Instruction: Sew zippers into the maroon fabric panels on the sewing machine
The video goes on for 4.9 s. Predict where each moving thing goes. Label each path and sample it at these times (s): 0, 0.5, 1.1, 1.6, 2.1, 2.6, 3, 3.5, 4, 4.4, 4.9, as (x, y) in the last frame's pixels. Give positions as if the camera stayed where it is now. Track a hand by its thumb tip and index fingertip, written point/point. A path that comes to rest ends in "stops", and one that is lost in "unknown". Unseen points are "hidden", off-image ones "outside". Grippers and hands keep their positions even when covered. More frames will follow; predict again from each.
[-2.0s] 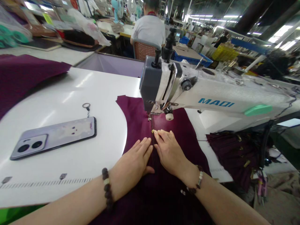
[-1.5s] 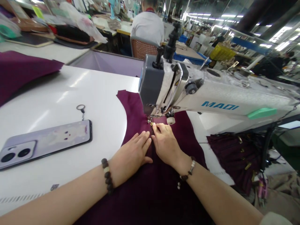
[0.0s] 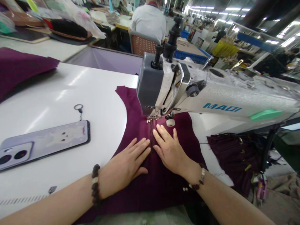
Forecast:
maroon fabric panel with zipper: (154, 152) (152, 142) (153, 134) (152, 130) (152, 126) (152, 126) (152, 126) (153, 141) (156, 146) stops
left hand: (147, 169)/(152, 149) (147, 155)/(152, 140) (148, 152)/(152, 138) (146, 144)/(150, 133) (146, 136)/(150, 127) (146, 134)/(149, 127) (145, 134)/(150, 126) (135, 119)/(139, 116) (151, 144)/(147, 126) stops
right hand: (156, 145)/(152, 131) (155, 136)/(152, 124) (154, 133)/(152, 122) (154, 128)/(151, 121) (154, 123)/(152, 124) (155, 123)/(152, 124) (155, 122)/(152, 124) (156, 155)/(158, 140) (154, 134)/(150, 124) stops

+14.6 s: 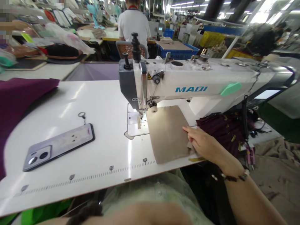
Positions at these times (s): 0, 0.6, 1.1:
beige fabric piece: (169, 133) (168, 147) (166, 137)
right hand: (193, 139)/(188, 142) (188, 133)/(176, 132) (180, 128)/(178, 119)

